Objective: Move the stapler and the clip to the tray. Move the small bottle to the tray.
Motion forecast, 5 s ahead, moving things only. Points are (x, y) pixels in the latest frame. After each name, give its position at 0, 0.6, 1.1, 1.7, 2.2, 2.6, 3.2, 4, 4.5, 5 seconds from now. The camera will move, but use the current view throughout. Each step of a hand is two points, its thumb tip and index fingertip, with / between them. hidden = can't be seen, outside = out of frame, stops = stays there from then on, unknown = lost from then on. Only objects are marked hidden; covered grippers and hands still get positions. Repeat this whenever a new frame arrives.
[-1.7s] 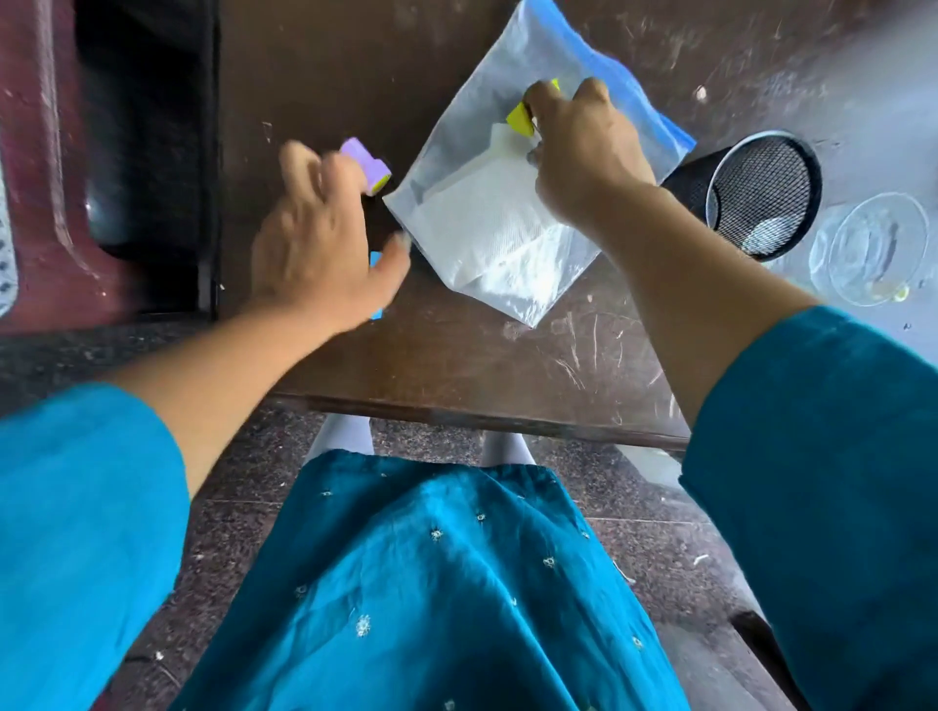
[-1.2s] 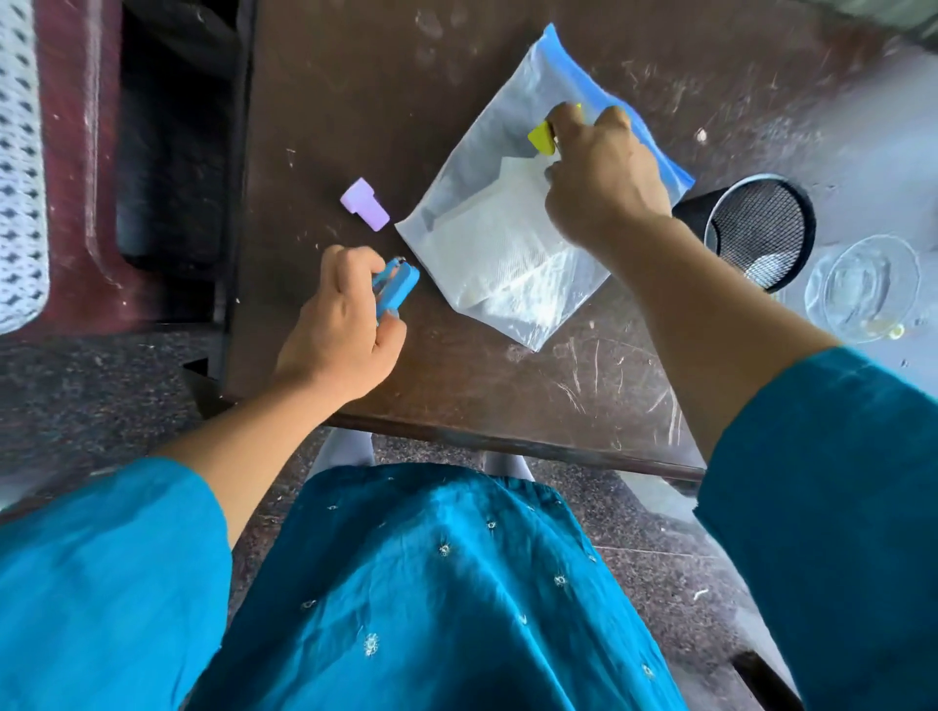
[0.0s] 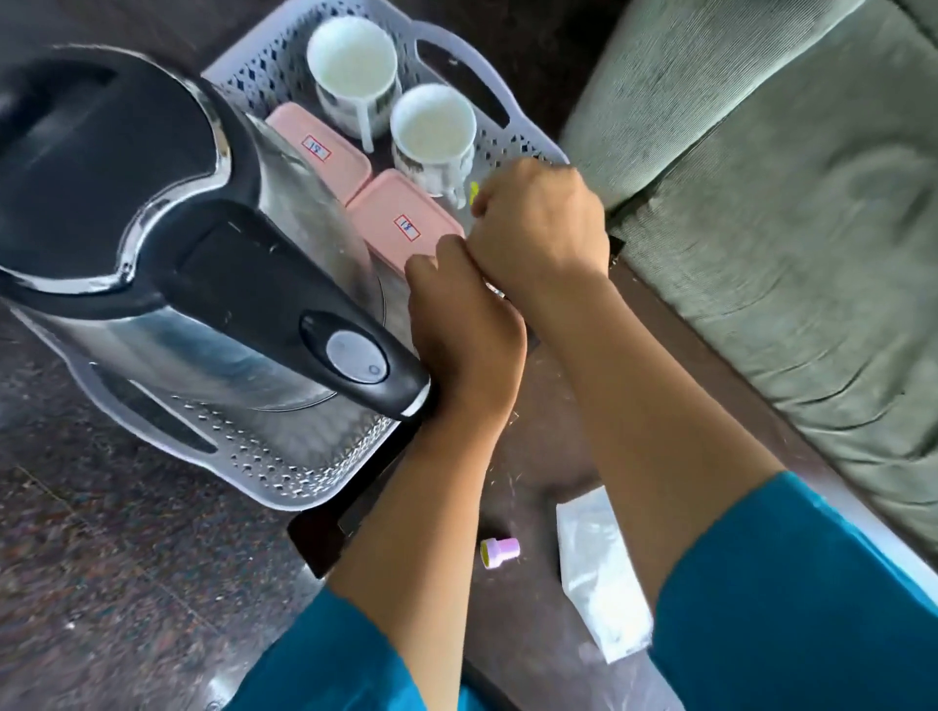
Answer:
yellow and metal clip: (475, 194) (487, 212) hidden hidden hidden hidden hidden (494, 209) stops
small purple bottle: (500, 551) (500, 551) (500, 551) outside outside hidden hidden outside (538, 291) (546, 330)
small cream bottle: outside outside outside outside outside outside outside outside (553, 251) (493, 259)
left hand: (465, 276)/(469, 266) (477, 272)/(483, 261) (613, 545)/(600, 498) (580, 619)/(585, 598) outside outside outside (812, 398)/(825, 348) (494, 283)/(491, 273) (467, 285)/(470, 287)
right hand: (498, 208)/(482, 197) (526, 212)/(503, 190) (674, 524)/(714, 495) (679, 707)/(705, 687) outside outside outside (855, 418)/(875, 393) (544, 263)/(527, 212) (492, 261)/(472, 253)

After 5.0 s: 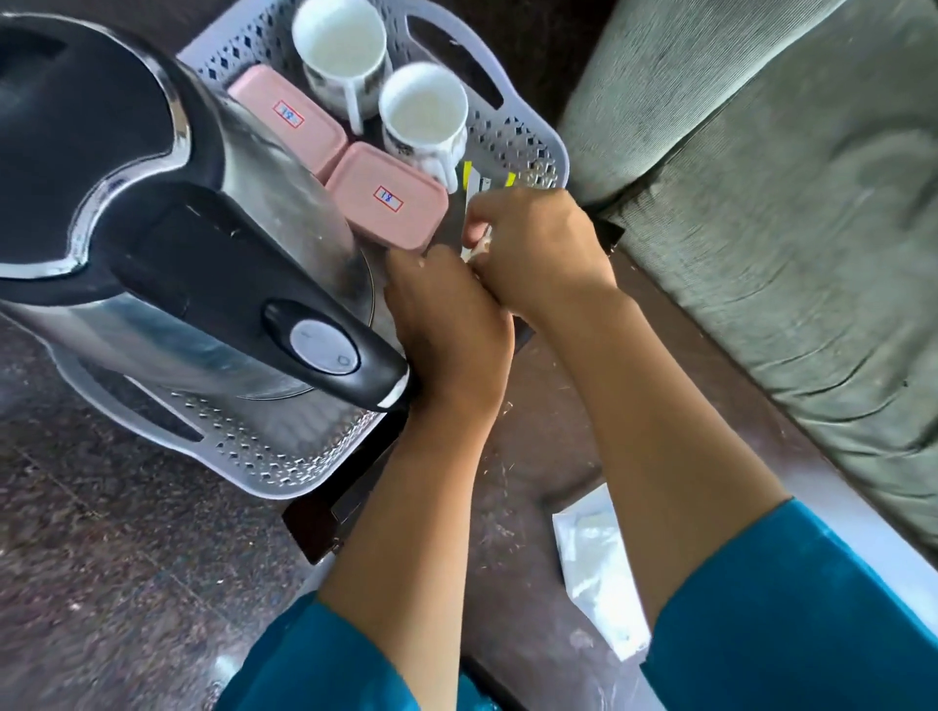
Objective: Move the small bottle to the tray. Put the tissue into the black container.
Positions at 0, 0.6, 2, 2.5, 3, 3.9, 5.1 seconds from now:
small purple bottle: (494, 288) (482, 318) stops
small cream bottle: (479, 243) (558, 325) stops
clear zip bag with blue seal: (604, 564) (604, 564) (658, 518) (671, 530) outside hidden hidden
left hand: (456, 272)/(460, 273) (654, 337)/(646, 292) (637, 629)/(674, 577) (649, 633)/(657, 599) outside unknown
right hand: (482, 247)/(462, 238) (672, 290)/(663, 268) (665, 628)/(691, 590) (666, 626)/(690, 583) outside unknown

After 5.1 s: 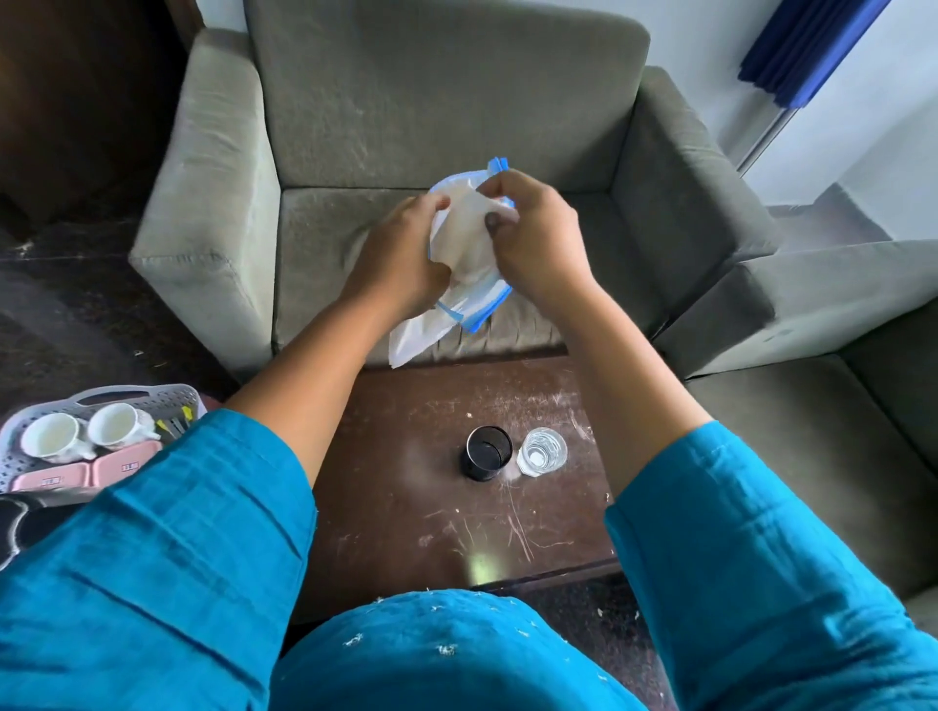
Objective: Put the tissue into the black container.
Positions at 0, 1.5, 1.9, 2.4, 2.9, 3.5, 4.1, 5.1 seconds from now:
clear zip bag with blue seal: (451, 279) (476, 291) (497, 297) (500, 309) (485, 303) (473, 315) (467, 332) (435, 433)
white tissue: (466, 232) (527, 210) (528, 294) (520, 249) (514, 237) (498, 281) (535, 284) (507, 453)
left hand: (435, 266)/(443, 199) (478, 251)/(470, 217) (473, 270)/(500, 229) (523, 260)/(502, 259) (483, 246)/(479, 255) (448, 263)/(440, 268) (438, 307)/(446, 277) (421, 450)/(419, 420)
right hand: (497, 216)/(470, 199) (593, 231)/(571, 194) (539, 265)/(561, 251) (525, 197)/(522, 213) (503, 290)/(501, 289) (522, 262)/(502, 258) (553, 263)/(565, 233) (538, 449)/(518, 432)

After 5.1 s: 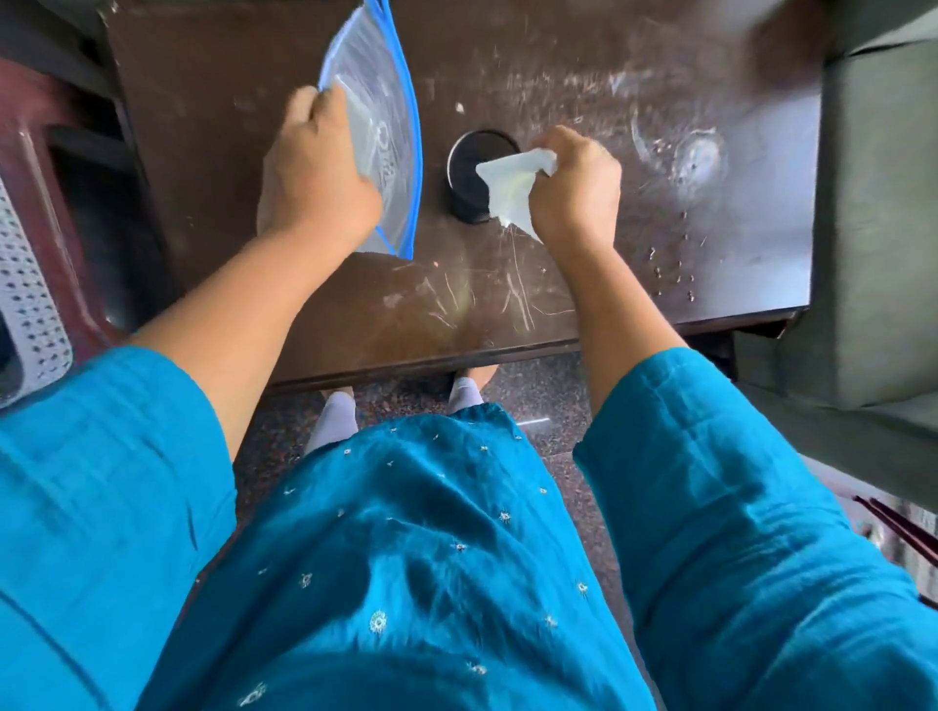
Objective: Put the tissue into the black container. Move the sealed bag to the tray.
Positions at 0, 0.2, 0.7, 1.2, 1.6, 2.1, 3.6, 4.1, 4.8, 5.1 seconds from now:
clear zip bag with blue seal: (374, 139) (400, 136) (369, 122) (369, 73) hidden hidden hidden outside outside outside
white tissue: (513, 186) (500, 162) (481, 167) (509, 169) stops
left hand: (347, 174)/(338, 108) (369, 174)/(363, 113) (356, 165)/(336, 85) (325, 99)/(385, 65) unknown
right hand: (570, 181)/(538, 146) (558, 160)/(531, 119) (511, 177)/(507, 136) (406, 82)/outside unknown

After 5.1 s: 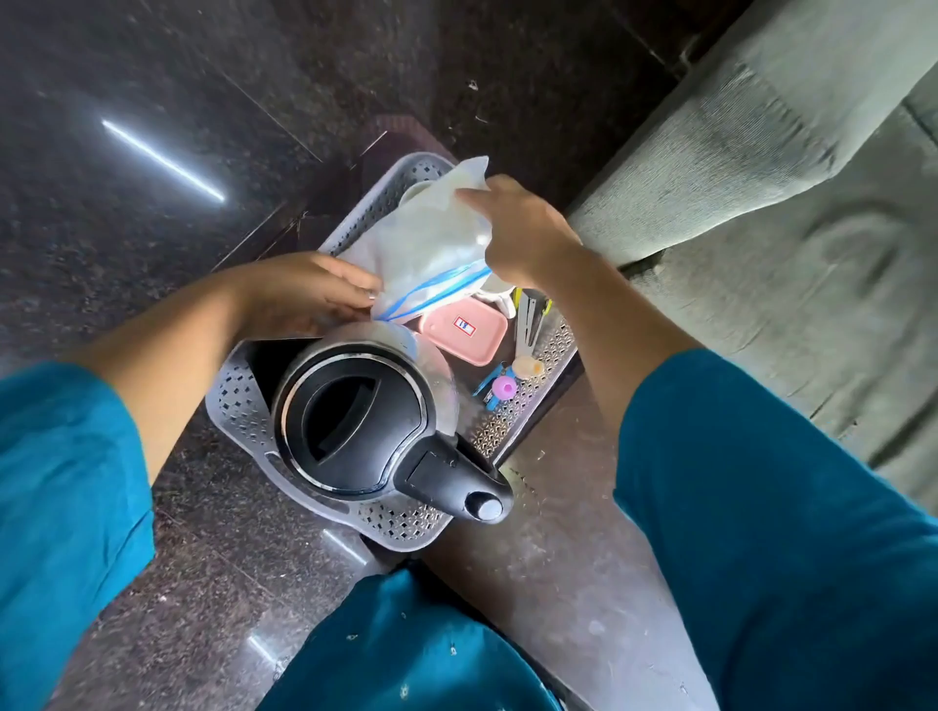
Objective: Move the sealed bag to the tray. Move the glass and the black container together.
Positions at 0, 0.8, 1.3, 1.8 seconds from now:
clear zip bag with blue seal: (422, 249) (481, 261) (668, 458) hidden
left hand: (373, 310)/(393, 300) (462, 304)/(464, 256) (777, 701)/(800, 609) outside/(812, 685)
right hand: (504, 231)/(462, 181) (546, 290)/(576, 229) (763, 652)/(803, 606) outside

